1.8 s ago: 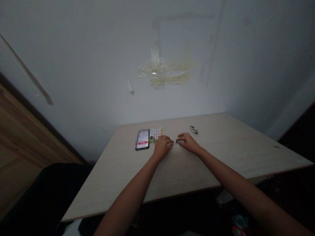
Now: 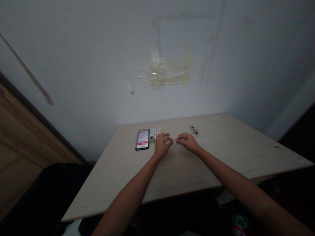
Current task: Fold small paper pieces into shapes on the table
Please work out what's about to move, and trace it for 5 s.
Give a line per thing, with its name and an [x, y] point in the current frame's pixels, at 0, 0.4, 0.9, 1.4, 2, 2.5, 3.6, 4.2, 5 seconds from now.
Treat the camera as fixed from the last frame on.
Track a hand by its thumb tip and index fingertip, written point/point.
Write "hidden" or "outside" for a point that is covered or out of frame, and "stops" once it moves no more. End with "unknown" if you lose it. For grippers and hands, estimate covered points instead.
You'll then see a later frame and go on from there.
left hand: [172, 140]/[173, 141] [172, 141]/[172, 141] [170, 139]/[170, 140] [167, 138]/[167, 138] [166, 138]/[167, 139] [171, 143]/[172, 142] stops
right hand: [176, 140]/[177, 141] [176, 141]/[177, 142] [178, 139]/[178, 140] [180, 136]/[180, 137] [181, 135]/[181, 136] [180, 138]/[180, 139] [180, 142]/[180, 141] [180, 142]/[179, 139] [179, 141]/[178, 142]

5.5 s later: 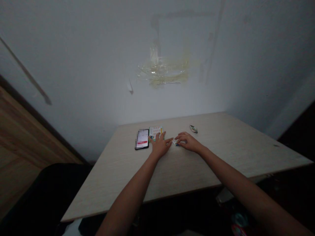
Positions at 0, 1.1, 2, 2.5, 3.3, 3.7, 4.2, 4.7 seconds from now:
left hand: [172, 142]/[173, 139] [171, 145]/[173, 143] [173, 147]/[174, 145] [173, 149]/[175, 147] [173, 146]/[175, 146] [173, 146]/[175, 144] [173, 147]/[175, 145] [174, 150]/[177, 147]

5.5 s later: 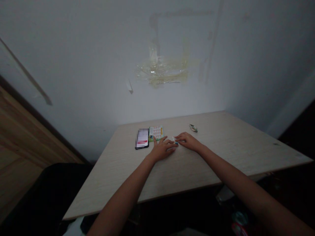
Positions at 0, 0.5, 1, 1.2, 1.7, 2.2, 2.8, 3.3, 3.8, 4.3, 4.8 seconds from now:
left hand: [175, 150]/[178, 146] [176, 150]/[179, 147] [173, 145]/[175, 142] [173, 146]/[175, 141] [172, 145]/[174, 139] [172, 145]/[175, 140] [170, 144]/[174, 138] stops

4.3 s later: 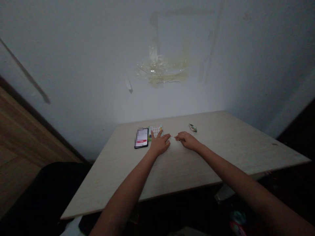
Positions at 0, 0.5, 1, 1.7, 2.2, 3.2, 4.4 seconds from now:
left hand: [169, 141]/[172, 136] [171, 141]/[173, 137] [173, 143]/[174, 140] [174, 143]/[176, 139] [173, 145]/[175, 140] [174, 148]/[177, 144] [170, 140]/[171, 134]

